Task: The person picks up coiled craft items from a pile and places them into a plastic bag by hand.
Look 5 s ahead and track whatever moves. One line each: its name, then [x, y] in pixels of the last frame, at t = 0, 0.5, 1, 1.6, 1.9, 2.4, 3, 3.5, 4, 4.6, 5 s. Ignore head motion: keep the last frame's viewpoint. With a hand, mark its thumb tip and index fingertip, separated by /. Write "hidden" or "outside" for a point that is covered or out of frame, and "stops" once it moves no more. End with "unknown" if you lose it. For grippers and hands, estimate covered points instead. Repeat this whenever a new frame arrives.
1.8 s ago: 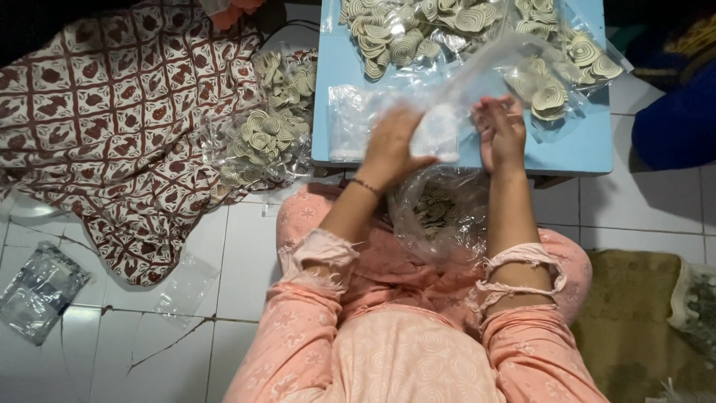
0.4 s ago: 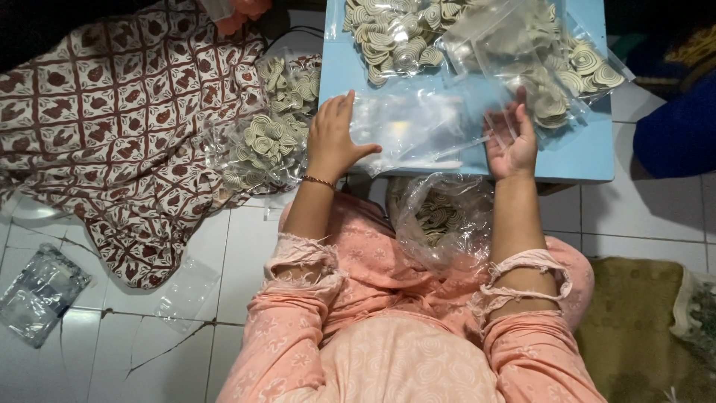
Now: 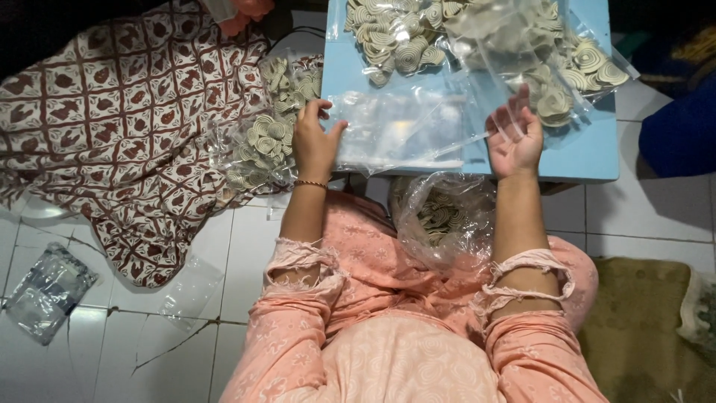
clear plastic bag: [515, 69] [515, 67] [530, 61] [516, 110] stops
clear plastic bag: [409, 127] [411, 123] [411, 123] [408, 128] [405, 129] [424, 119] [424, 127] [435, 130] [422, 166] [394, 203] [407, 193]
left hand: [347, 126]/[331, 110] [377, 126]/[360, 97] [378, 131]/[364, 112] [375, 123]/[370, 113] [379, 120]/[381, 104] [392, 156]/[383, 133] [421, 161]/[417, 144] [410, 169]/[420, 151] [434, 196]/[426, 191] [449, 223]/[445, 218] [463, 240]/[456, 233]
right hand: [528, 108]/[526, 89] [550, 111]/[531, 92] [535, 112]/[544, 99] [507, 156]/[547, 137] [401, 166]/[412, 140] [433, 145]/[433, 128] [417, 169]/[419, 155] [409, 193]/[420, 169] [446, 194]/[433, 194] [445, 238]/[437, 211] [449, 247]/[454, 211]

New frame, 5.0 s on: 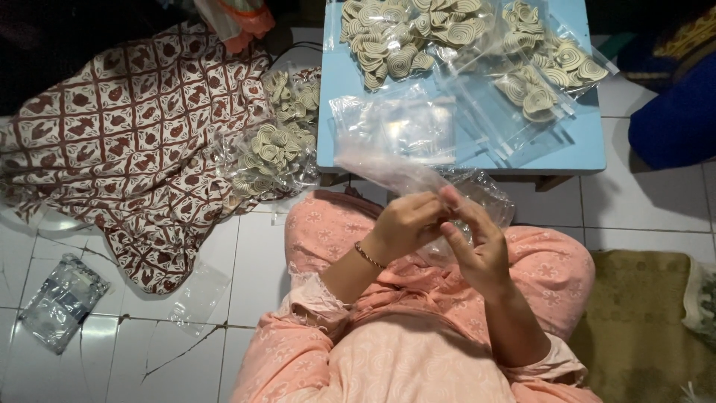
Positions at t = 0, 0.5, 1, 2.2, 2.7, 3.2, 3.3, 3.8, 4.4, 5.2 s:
clear plastic bag: [399, 177] [449, 193] [473, 190] [410, 178] [412, 173] [400, 168] [410, 160] [416, 150] [411, 130] [409, 125]
left hand: [455, 221]/[448, 216] [468, 233]/[465, 223] [414, 169]/[395, 134] [448, 244]/[420, 159] [447, 228]/[415, 156] [450, 222]/[409, 157] [454, 221]/[412, 159] [430, 194]/[399, 136] [425, 168]/[417, 103] [429, 159]/[425, 93]
right hand: [440, 227]/[444, 192] [447, 225]/[469, 173] [502, 241]/[487, 170] [416, 275]/[407, 214] [412, 259]/[428, 188] [418, 244]/[416, 199] [420, 244]/[422, 189] [453, 170]/[437, 149] [427, 156]/[419, 145] [432, 116]/[434, 104]

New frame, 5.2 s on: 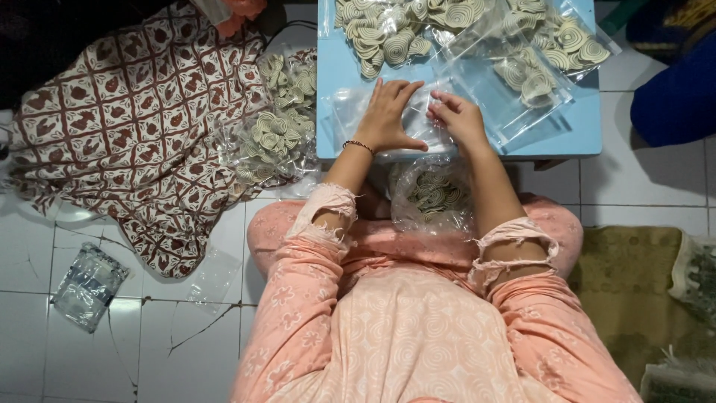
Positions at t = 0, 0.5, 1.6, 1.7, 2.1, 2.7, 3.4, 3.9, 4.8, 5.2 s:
small pale green coiled piece: hidden hidden hidden hidden hidden hidden [462, 126] [444, 111] hidden hidden
left hand: [428, 150]/[423, 83] [435, 145]/[422, 80] [418, 141]/[413, 89] stops
right hand: [431, 106]/[433, 93] [436, 102]/[430, 94] [447, 101]/[434, 95] [450, 105]/[444, 95] [426, 196]/[423, 192] [418, 206]/[420, 200] [466, 124]/[475, 114] [445, 110]/[446, 110] [418, 201]/[425, 194] [410, 197]/[418, 193]

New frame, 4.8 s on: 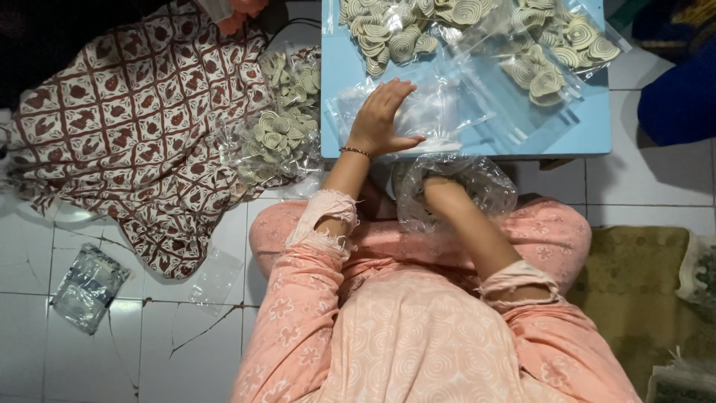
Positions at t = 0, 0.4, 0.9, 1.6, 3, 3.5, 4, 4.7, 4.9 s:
pale green coiled piece: hidden hidden hidden [483, 127] [438, 112] hidden hidden [398, 136] [398, 136]
right hand: [424, 201]/[432, 194] [416, 197]/[424, 192] [422, 206]/[428, 200] [485, 135]/[491, 130] [443, 116]/[451, 113] [436, 123]/[427, 105] [441, 122]/[445, 81] [437, 201]/[432, 188] [424, 204]/[429, 186]

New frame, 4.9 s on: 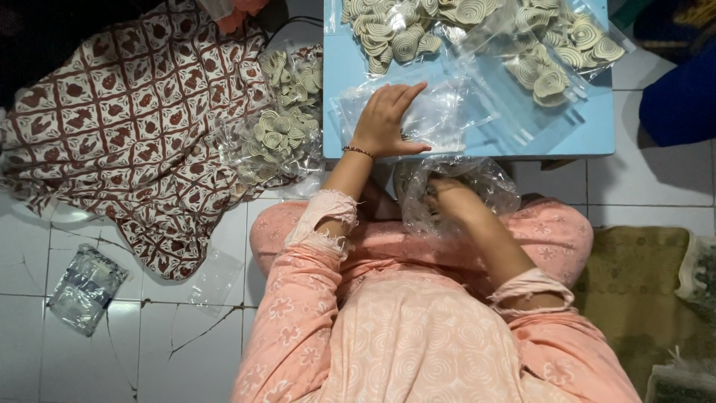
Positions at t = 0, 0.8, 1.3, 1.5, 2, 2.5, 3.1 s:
round pale green coiled piece: hidden hidden [473, 165] [484, 125] [430, 116] [411, 125] [414, 118]
left hand: [432, 148]/[427, 84] [431, 148]/[426, 86] [432, 148]/[426, 88] [433, 148]/[426, 88] [432, 148]/[428, 89] [431, 143]/[425, 91] [409, 147]/[369, 86]
right hand: [427, 205]/[431, 187] [427, 200]/[426, 191] [475, 174]/[483, 157] [481, 130]/[495, 120] [444, 111]/[453, 99] [426, 136]/[424, 121] [423, 129]/[433, 132]

